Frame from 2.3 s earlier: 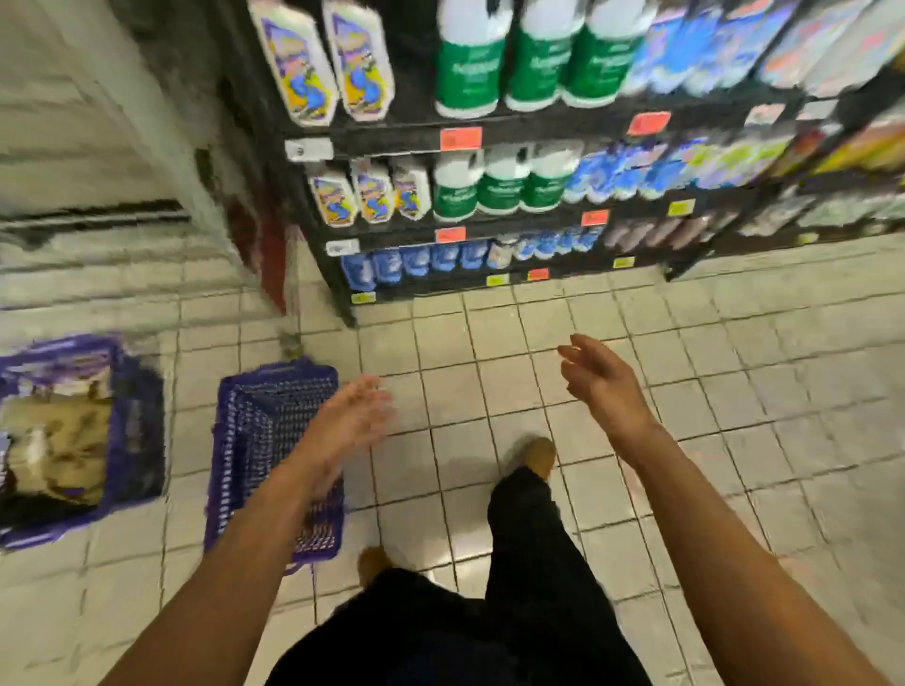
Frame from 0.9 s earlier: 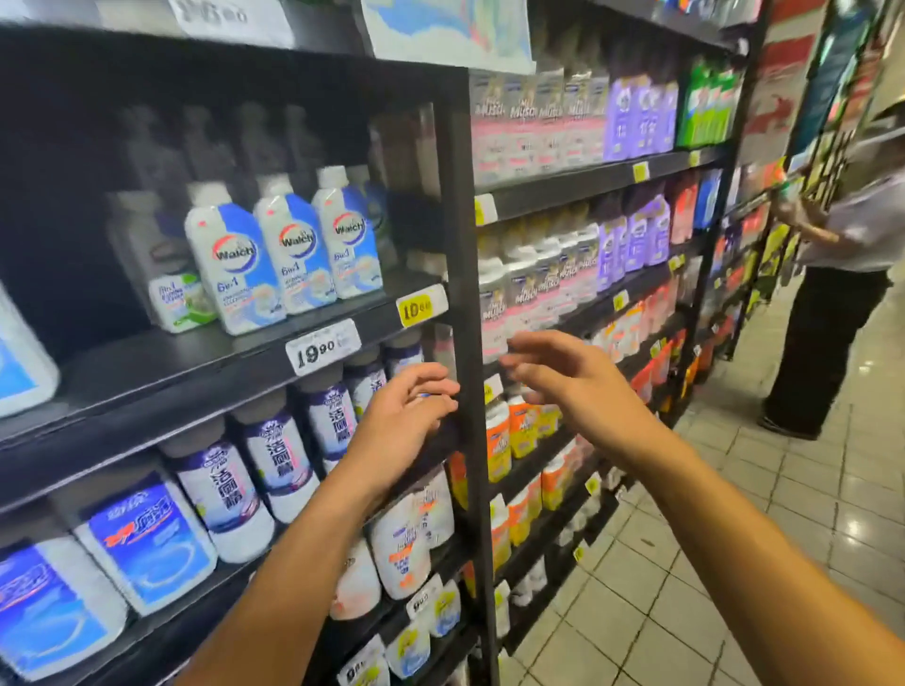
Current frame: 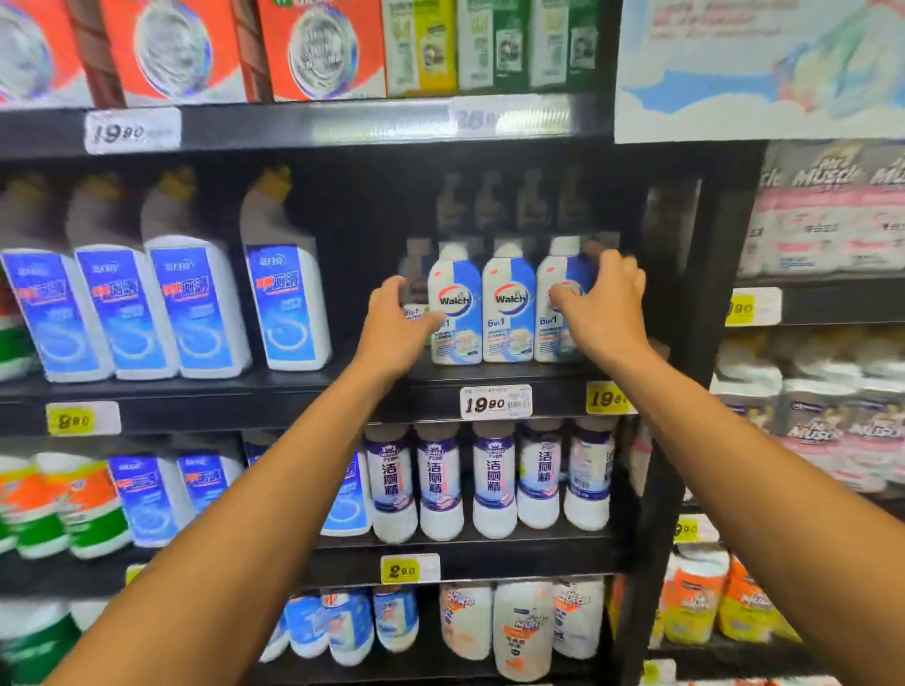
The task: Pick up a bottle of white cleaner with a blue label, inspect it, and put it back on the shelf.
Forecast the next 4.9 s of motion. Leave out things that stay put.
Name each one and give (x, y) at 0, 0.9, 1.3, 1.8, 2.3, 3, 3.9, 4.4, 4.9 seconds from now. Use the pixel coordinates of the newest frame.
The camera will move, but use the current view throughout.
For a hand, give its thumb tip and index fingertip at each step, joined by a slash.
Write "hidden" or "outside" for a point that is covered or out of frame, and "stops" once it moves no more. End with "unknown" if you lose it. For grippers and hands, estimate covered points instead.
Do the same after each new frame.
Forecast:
white and blue Walch cleaner bottle: (455, 306) (453, 274) (468, 322) (465, 330) (451, 322) (448, 317) (424, 311) (438, 314) (462, 353)
left hand: (440, 316)/(412, 284) (471, 303)/(446, 260) (472, 336)/(474, 325) (471, 344)/(466, 328) (462, 346)/(448, 318) (480, 368)/(452, 309) (404, 331)/(445, 318) (421, 332)/(448, 316) (446, 393)/(439, 363)
right hand: (558, 288)/(584, 257) (457, 275)/(462, 228) (463, 266)/(465, 262) (464, 296)/(461, 265) (455, 296)/(450, 255) (425, 273)/(446, 267) (410, 255)/(417, 256) (429, 253)/(430, 262) (469, 318)/(466, 311)

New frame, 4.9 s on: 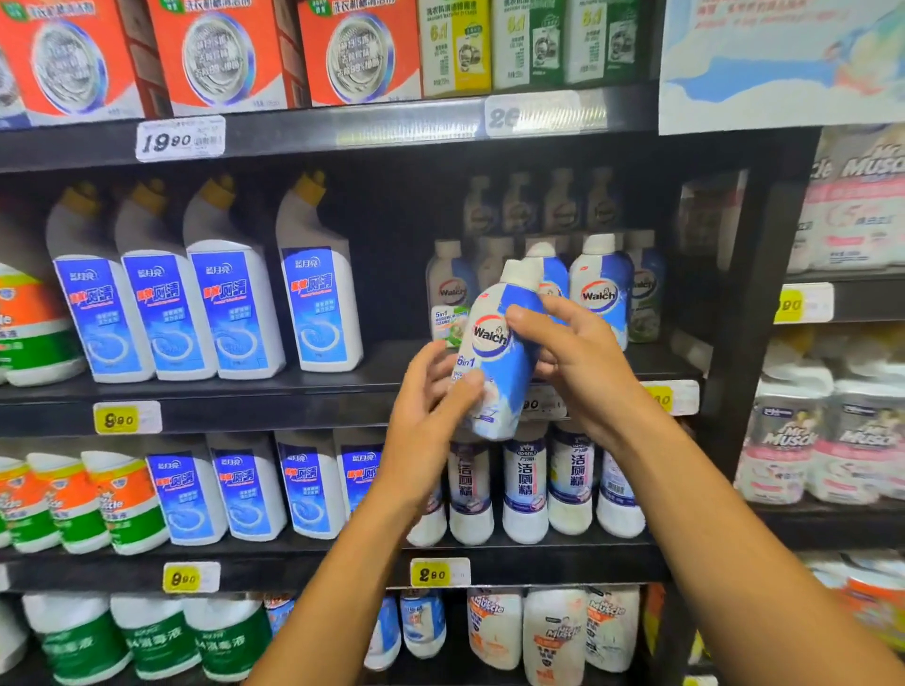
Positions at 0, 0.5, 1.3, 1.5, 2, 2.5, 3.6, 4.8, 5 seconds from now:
white and blue Walch cleaner bottle: (499, 352) (512, 434) (523, 470) (518, 465) (523, 451) (509, 431) (500, 437) (507, 424) (514, 418)
left hand: (484, 392)/(476, 362) (515, 505)/(486, 472) (515, 536)/(501, 503) (527, 541)/(499, 494) (527, 535)/(488, 467) (549, 523)/(469, 462) (491, 492)/(490, 473) (498, 486)/(479, 417) (490, 455)/(472, 390)
right hand: (507, 316)/(503, 309) (530, 440)/(520, 408) (537, 467)/(532, 446) (541, 467)/(537, 438) (549, 437)/(523, 423) (549, 420)/(510, 411) (534, 421)/(514, 404) (518, 425)/(526, 381) (544, 381)/(524, 378)

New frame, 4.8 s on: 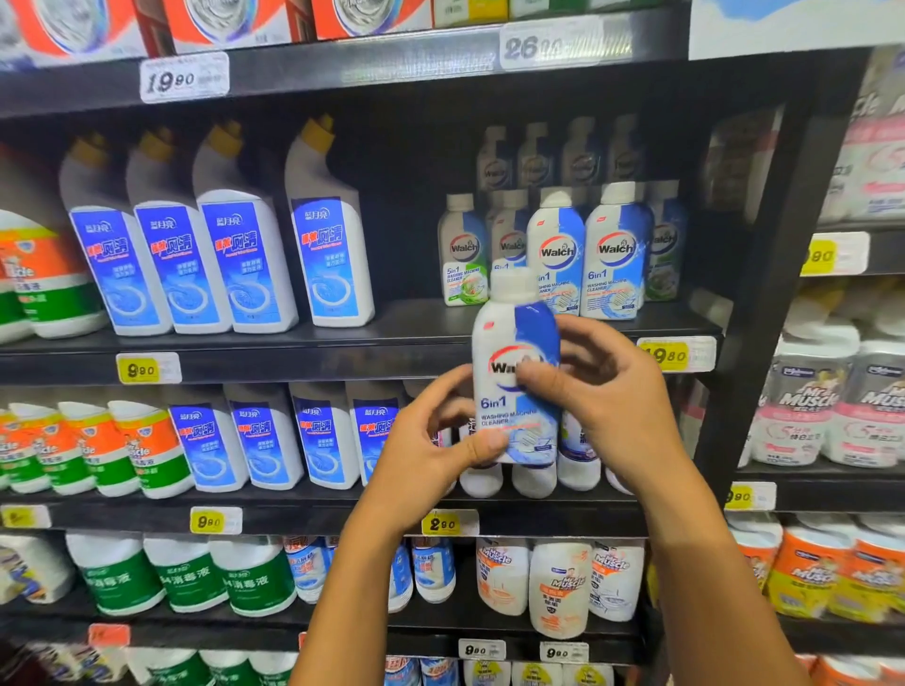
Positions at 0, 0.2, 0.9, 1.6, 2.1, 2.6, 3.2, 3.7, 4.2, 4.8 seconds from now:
white and blue Walch cleaner bottle: (516, 369) (524, 363) (510, 293) (502, 284) (525, 288) (524, 277) (518, 293) (515, 283) (522, 295) (509, 276)
left hand: (506, 430)/(488, 365) (498, 398)/(482, 337) (472, 259)/(508, 290) (486, 345)/(468, 293) (577, 363)/(506, 329) (513, 345)/(496, 303) (499, 350)/(534, 325) (494, 347)/(478, 308) (495, 302)/(491, 271) (547, 348)/(492, 271)
right hand: (527, 368)/(536, 326) (555, 325)/(535, 324) (551, 244)/(516, 256) (542, 287)/(523, 255) (556, 275)/(510, 277) (548, 263)/(534, 252) (537, 269)/(530, 241) (527, 288)/(519, 258) (534, 253)/(527, 253) (519, 259)/(533, 236)

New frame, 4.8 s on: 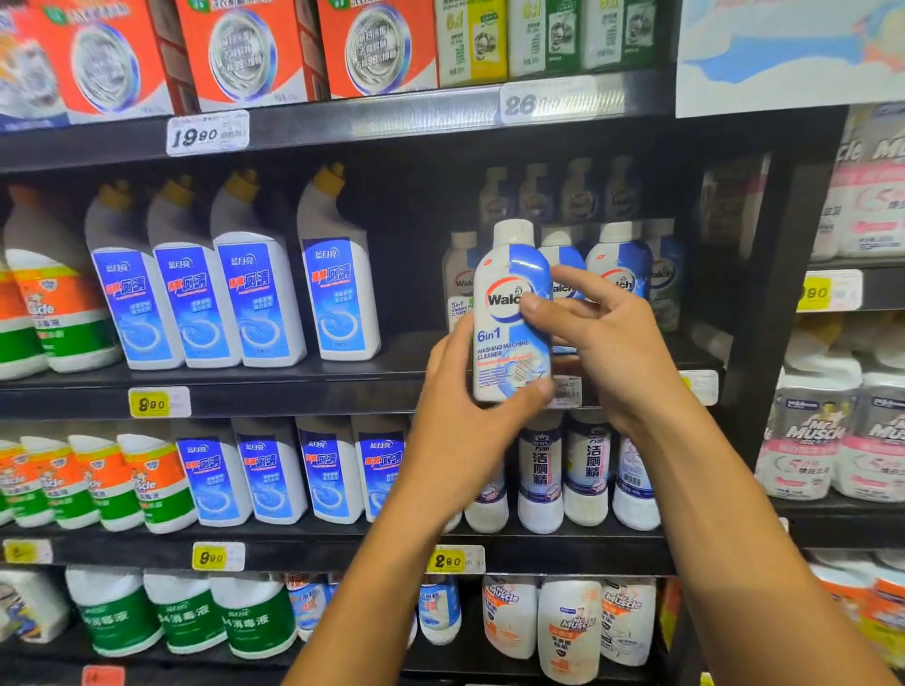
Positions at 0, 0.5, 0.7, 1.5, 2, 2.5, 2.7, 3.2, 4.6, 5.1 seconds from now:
white and blue Walch cleaner bottle: (512, 315) (503, 316) (510, 329) (489, 336) (474, 285) (489, 298) stops
white and blue Walch cleaner bottle: (561, 283) (561, 283) (561, 283) (561, 283) (561, 283) (561, 283) (561, 283) (547, 280) (568, 472) (526, 466)
left hand: (550, 387)/(495, 311) (498, 384)/(517, 339) (492, 387)/(538, 353) (503, 377)/(450, 330) (468, 307)/(465, 283) (489, 310)/(478, 293) (489, 311)/(478, 294) (482, 299)/(464, 266) (561, 492)/(547, 456) (513, 471)/(522, 461)
right hand: (521, 300)/(534, 277) (537, 274)/(534, 253) (526, 278)/(511, 272) (495, 310)/(495, 294) (479, 268)/(484, 255) (491, 276)/(509, 260) (518, 244)/(531, 223) (542, 290)/(560, 243) (564, 378)/(540, 397) (548, 423)/(527, 420)

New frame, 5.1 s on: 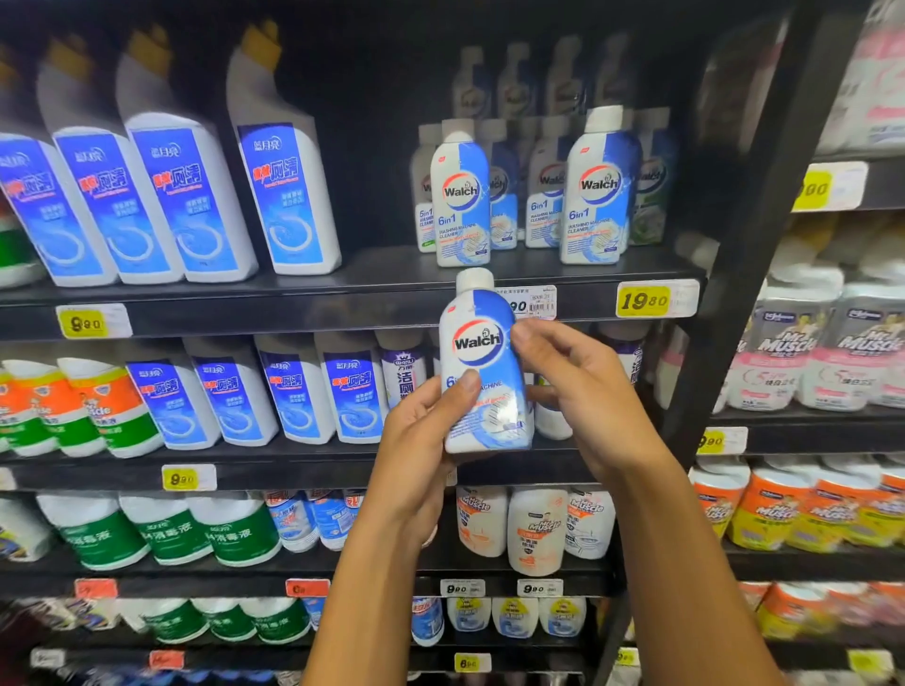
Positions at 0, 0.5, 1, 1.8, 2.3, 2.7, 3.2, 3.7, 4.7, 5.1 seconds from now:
white and blue Walch cleaner bottle: (484, 364) (509, 336) (524, 350) (480, 353) (485, 356) (493, 348) (502, 334) (483, 331) (508, 315) (464, 298)
left hand: (478, 380)/(490, 373) (481, 386)/(496, 348) (550, 422)/(513, 367) (454, 410)/(455, 367) (477, 410)/(470, 368) (492, 417)/(508, 374) (458, 376)/(507, 359) (441, 367)/(507, 359) (493, 379)/(478, 341) (425, 349)/(439, 276)
right hand: (517, 330)/(496, 330) (544, 335)/(514, 316) (525, 348)/(486, 325) (533, 344)/(515, 325) (539, 334)/(523, 324) (525, 305)/(492, 299) (502, 299)/(529, 267) (513, 299)/(521, 272) (530, 295)/(504, 299) (479, 343)/(483, 255)

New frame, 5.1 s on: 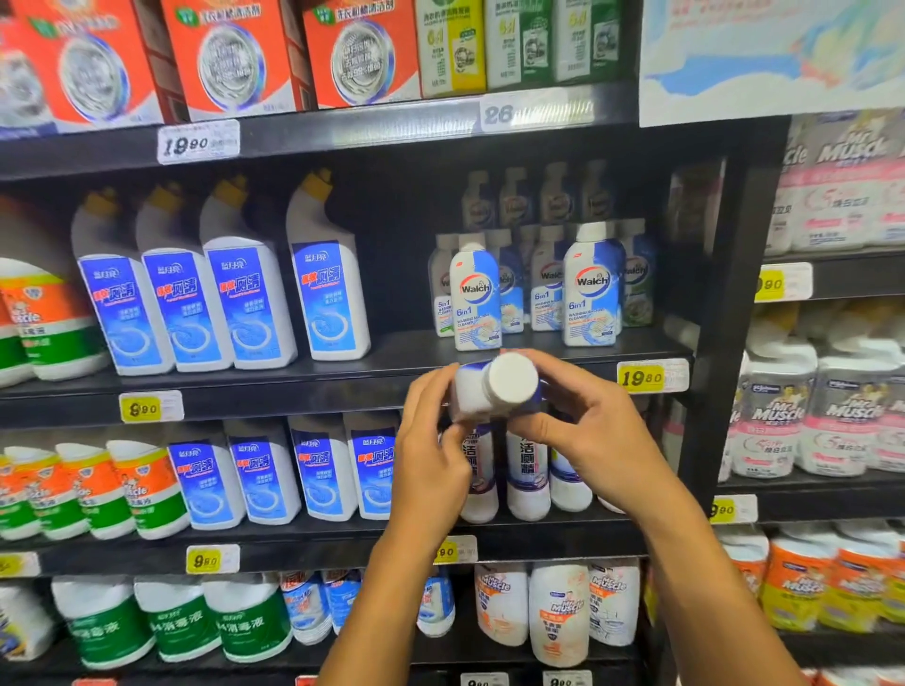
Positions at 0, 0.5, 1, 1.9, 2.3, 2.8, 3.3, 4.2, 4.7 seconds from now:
white and blue Walch cleaner bottle: (493, 389) (504, 371) (508, 359) (521, 302) (505, 304) (528, 298) (520, 294) (562, 275) (529, 286)
left hand: (452, 427)/(466, 365) (484, 424)/(464, 348) (472, 378)/(472, 328) (486, 344)/(521, 349) (518, 357)/(472, 343) (537, 384)/(496, 304) (559, 373)/(490, 299) (461, 319)/(454, 299) (476, 327)/(457, 306)
right hand: (503, 423)/(503, 350) (520, 369)/(506, 344) (520, 317)/(504, 345) (552, 277)/(520, 278) (550, 266)/(509, 274) (564, 258)/(533, 239) (528, 269)/(531, 238) (570, 247)/(556, 197) (528, 262)/(525, 225)

